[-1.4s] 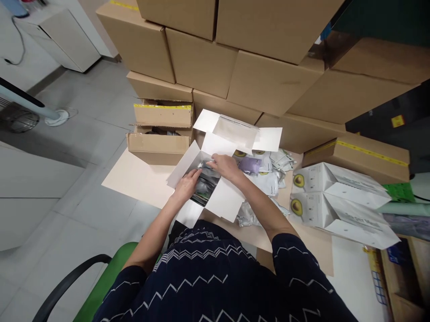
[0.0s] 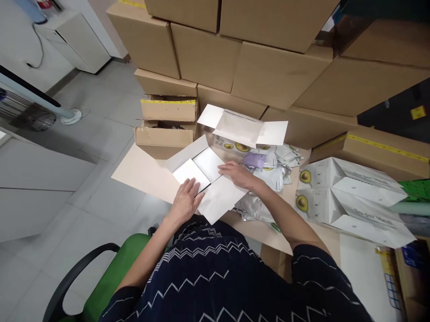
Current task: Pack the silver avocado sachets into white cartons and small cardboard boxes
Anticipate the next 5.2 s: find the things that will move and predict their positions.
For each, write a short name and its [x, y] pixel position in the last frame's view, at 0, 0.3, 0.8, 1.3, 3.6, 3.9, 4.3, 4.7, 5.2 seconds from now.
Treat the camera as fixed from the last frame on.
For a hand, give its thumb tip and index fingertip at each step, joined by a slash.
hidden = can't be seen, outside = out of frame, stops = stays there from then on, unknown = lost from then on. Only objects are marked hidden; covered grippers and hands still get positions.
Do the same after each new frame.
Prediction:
white Super Meal carton: [200, 174] [201, 176] [200, 173] [199, 170] [162, 159] [165, 163] stops
white Super Meal carton: [241, 132] [241, 132] [241, 132] [241, 132] [241, 132] [241, 132] [243, 138] [224, 175] [218, 176]
left hand: [200, 193]/[199, 183] [186, 207]/[197, 190] [191, 189]/[189, 186] [186, 179]/[168, 162] [147, 156]/[142, 148] [203, 145]/[206, 137] [231, 154]/[232, 155] [248, 200]/[245, 186] [213, 210]/[213, 196]
right hand: [229, 174]/[217, 174] [236, 177]/[223, 172] [220, 165]/[225, 165] [219, 164]/[220, 151] [187, 166]/[188, 165] [239, 183]/[237, 185] [262, 171]/[254, 171] [243, 180]/[239, 172] [256, 175]/[249, 174]

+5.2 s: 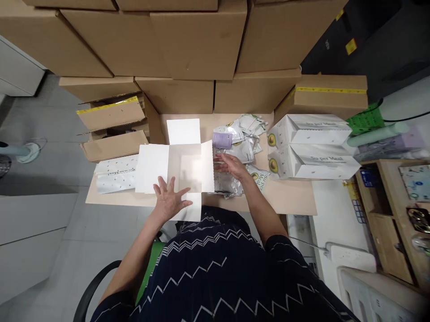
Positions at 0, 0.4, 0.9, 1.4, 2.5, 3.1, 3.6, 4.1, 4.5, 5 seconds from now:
white Super Meal carton: [185, 169] [185, 167] [198, 174] [205, 171] stops
white Super Meal carton: [314, 163] [314, 163] [314, 163] [314, 163] [311, 161] [304, 169] [280, 176] [285, 176] [283, 176] [282, 178]
silver avocado sachet: [225, 182] [224, 178] [242, 152] [203, 167] hidden hidden hidden hidden hidden hidden
left hand: [190, 202]/[187, 189] [190, 195]/[187, 194] [199, 200]/[202, 195] [202, 196]/[193, 185] [202, 195]/[205, 190] stops
right hand: [219, 156]/[215, 157] [224, 186]/[224, 170] [246, 163]/[246, 161] [205, 174]/[205, 168] [294, 169]/[294, 163] [295, 177]/[295, 179] [278, 166]/[271, 169] [300, 166]/[306, 158] [292, 161]/[297, 167] [258, 159]/[256, 155]

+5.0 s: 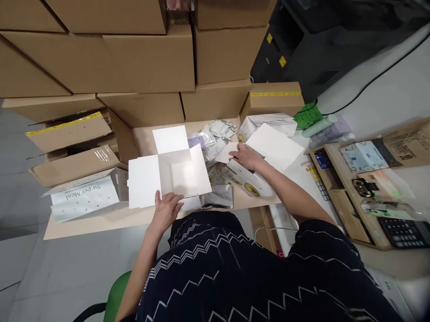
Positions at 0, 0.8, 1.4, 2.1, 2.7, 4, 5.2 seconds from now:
white Super Meal carton: [253, 173] [256, 168] [247, 167] [237, 165] stops
silver avocado sachet: [218, 197] [218, 197] [218, 197] [218, 197] [207, 196] [195, 116] [185, 202]
left hand: [181, 202]/[183, 197] [181, 202]/[183, 197] [182, 203]/[187, 201] [174, 205]/[178, 203] [169, 210]/[175, 207] [179, 209]/[185, 206] [181, 207]/[182, 197]
right hand: [229, 159]/[228, 156] [260, 188]/[265, 181] [238, 188]/[231, 177] [231, 180]/[224, 172] [204, 189]/[199, 178] [195, 133]/[194, 128] unknown

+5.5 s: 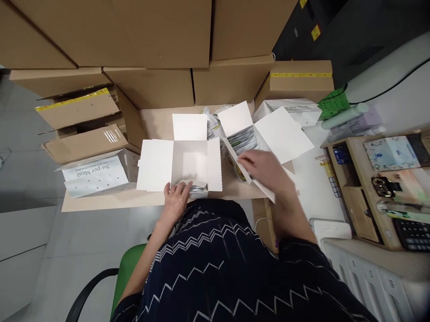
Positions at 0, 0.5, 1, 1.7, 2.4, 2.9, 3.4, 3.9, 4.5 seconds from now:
silver avocado sachet: hidden [260, 157] [185, 172] [195, 181] [196, 181] [196, 180] hidden hidden hidden
silver avocado sachet: hidden hidden hidden hidden [250, 164] [258, 153] [188, 166] [189, 173] [199, 178]
left hand: [188, 192]/[191, 183] [186, 194]/[194, 189] [189, 196]/[198, 188] [191, 193]/[191, 179] [192, 193]/[195, 179] [192, 192]/[196, 181] [193, 193]/[195, 181] [191, 186]/[192, 174] [188, 179]/[193, 174]
right hand: [239, 160]/[235, 165] [273, 159]/[274, 163] [201, 169]/[196, 170] [195, 182]/[195, 184] [254, 156]/[253, 160] [267, 148]/[268, 153] [200, 162]/[193, 166] [195, 173]/[197, 175] [251, 156]/[247, 153]

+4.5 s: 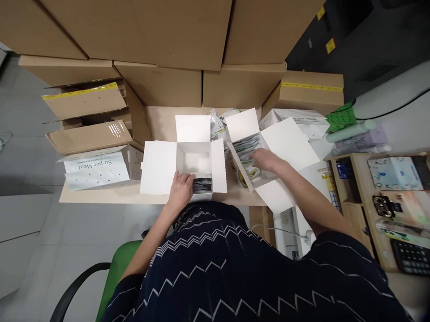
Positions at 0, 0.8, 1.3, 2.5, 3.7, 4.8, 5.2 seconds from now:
silver avocado sachet: [252, 167] [199, 157] [197, 173] [200, 171] hidden hidden hidden
silver avocado sachet: hidden hidden hidden [258, 156] [198, 168] stops
silver avocado sachet: hidden hidden hidden hidden hidden [265, 135] [196, 151]
left hand: [190, 181]/[195, 176] [190, 183]/[196, 177] [191, 180]/[194, 173] [191, 177]/[195, 171] [188, 171]/[190, 162] [188, 174]/[194, 172] [189, 175]/[193, 174]
right hand: [255, 163]/[251, 160] [216, 158]/[212, 163] [198, 172]/[198, 173] [269, 159]/[265, 159] [198, 171]/[198, 171] [278, 137]/[274, 138] [209, 150]/[203, 150]

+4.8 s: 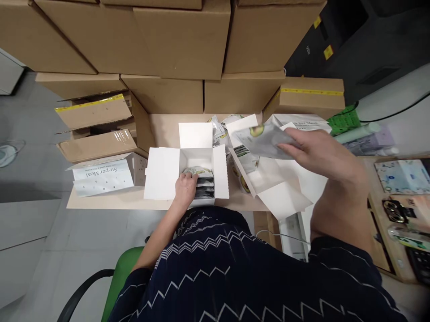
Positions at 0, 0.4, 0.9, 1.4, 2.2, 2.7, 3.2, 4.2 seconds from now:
silver avocado sachet: [265, 141] [198, 158] [198, 169] [200, 166] [199, 167] [199, 167] hidden hidden
silver avocado sachet: hidden hidden hidden hidden [249, 157] [224, 139] [196, 164] [199, 163]
right hand: [278, 144]/[274, 144] [211, 157]/[204, 157] [200, 169]/[199, 171] [239, 154]/[235, 157] [255, 169]/[253, 166] [246, 146]/[239, 150] [200, 165]/[198, 167] [249, 155]/[246, 144]

